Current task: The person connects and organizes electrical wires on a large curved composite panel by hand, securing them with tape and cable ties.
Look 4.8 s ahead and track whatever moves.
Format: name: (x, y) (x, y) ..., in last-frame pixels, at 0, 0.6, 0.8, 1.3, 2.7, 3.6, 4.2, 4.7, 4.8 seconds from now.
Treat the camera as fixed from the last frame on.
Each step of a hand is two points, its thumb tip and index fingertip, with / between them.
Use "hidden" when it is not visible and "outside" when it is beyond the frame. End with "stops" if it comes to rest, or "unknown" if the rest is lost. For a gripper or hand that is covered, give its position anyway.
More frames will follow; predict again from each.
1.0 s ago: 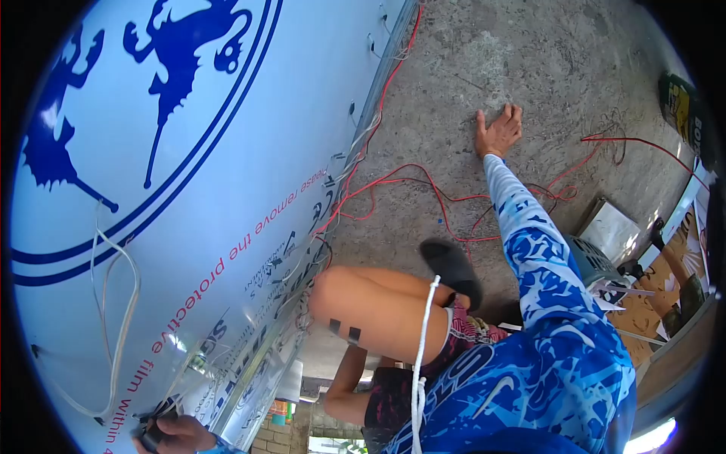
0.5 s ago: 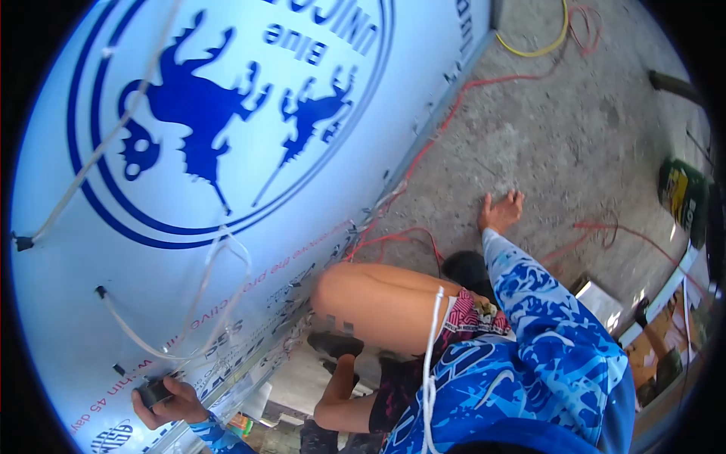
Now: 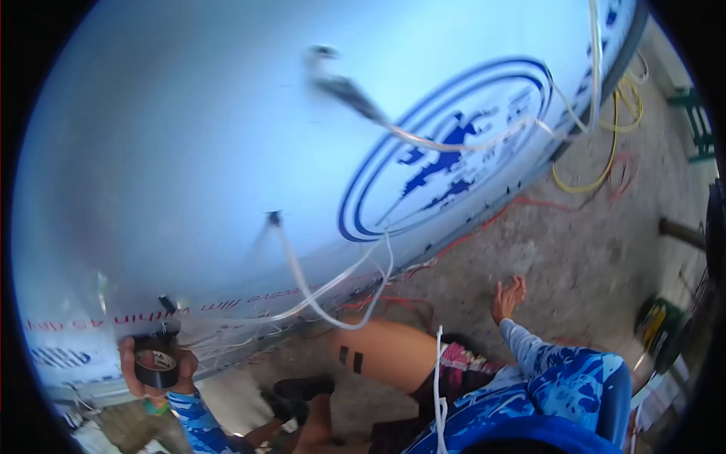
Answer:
roll of black tape: (157, 367) (119, 401) hidden hidden (339, 452) hidden hidden hidden hidden
left hand: (171, 365)/(135, 350) (127, 403)/(106, 396) (122, 384)/(100, 382) outside (346, 452)/(334, 450) (393, 442)/(391, 443) outside outside outside
right hand: (496, 285)/(513, 275) (442, 322)/(435, 306) (446, 320)/(442, 304) (448, 317)/(445, 298) (420, 436)/(407, 416) (361, 426)/(342, 423) unknown

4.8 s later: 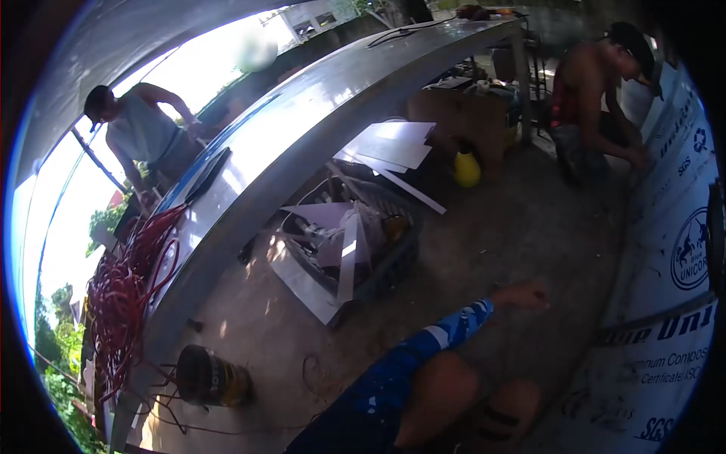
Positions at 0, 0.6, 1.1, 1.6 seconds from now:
left hand: (545, 307)/(546, 304) (394, 376)/(392, 375) (119, 445)/(120, 448) (309, 434)/(309, 437)

